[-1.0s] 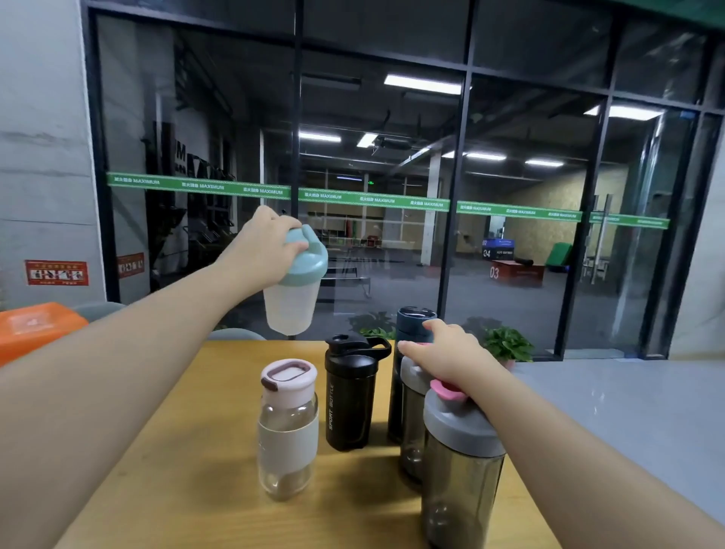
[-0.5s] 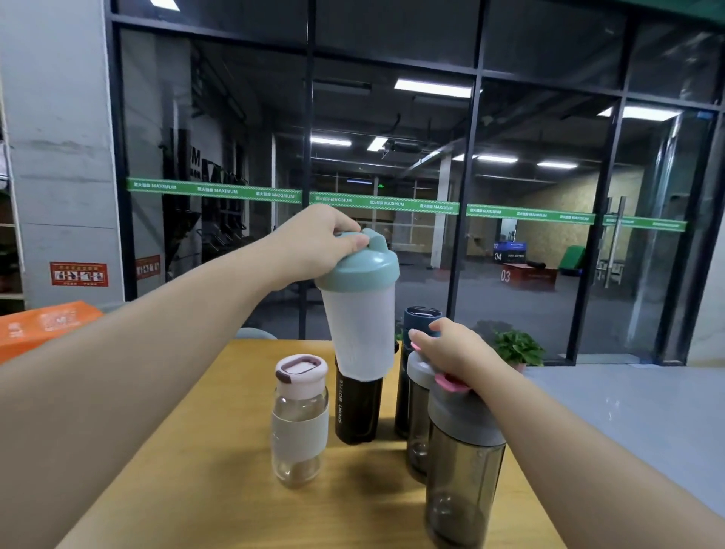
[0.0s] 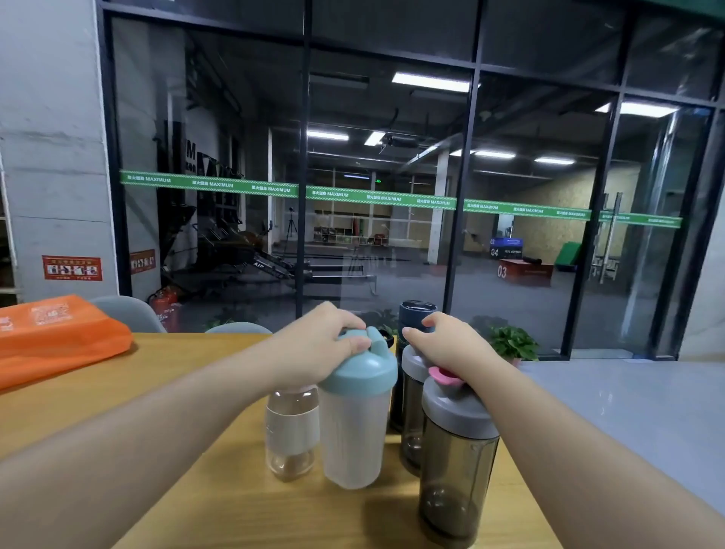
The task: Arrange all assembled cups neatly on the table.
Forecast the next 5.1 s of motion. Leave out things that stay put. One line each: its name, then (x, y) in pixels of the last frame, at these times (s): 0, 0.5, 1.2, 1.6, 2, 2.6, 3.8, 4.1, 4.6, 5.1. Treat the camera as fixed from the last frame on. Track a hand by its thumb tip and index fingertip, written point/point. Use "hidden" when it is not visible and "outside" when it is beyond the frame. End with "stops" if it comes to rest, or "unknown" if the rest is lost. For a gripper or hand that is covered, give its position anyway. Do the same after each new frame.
translucent shaker cup with teal lid: (357, 410) (367, 460) (366, 468) (366, 470) (366, 470) (366, 470) (366, 470) (366, 470) (371, 474) (372, 474)
clear bottle with pale pink lid and sleeve: (292, 424) (292, 424) (292, 424) (293, 414) (304, 417) (322, 415) (366, 383) stops
left hand: (369, 333)/(372, 338) (382, 390)/(381, 378) (383, 392)/(382, 375) (320, 375)/(286, 350) (322, 385)/(316, 361) (342, 370)/(321, 352) (361, 355)/(355, 351) (343, 359)/(355, 363) (370, 400)/(369, 387) (347, 379)/(368, 369)
right hand: (406, 328)/(421, 323) (409, 332)/(420, 333) (409, 334)/(419, 330) (411, 333)/(420, 333) (410, 335)/(419, 330) (412, 336)/(419, 340) (412, 334)/(420, 341) (421, 318)/(418, 331) (437, 348)/(452, 372) (427, 338)/(433, 341)

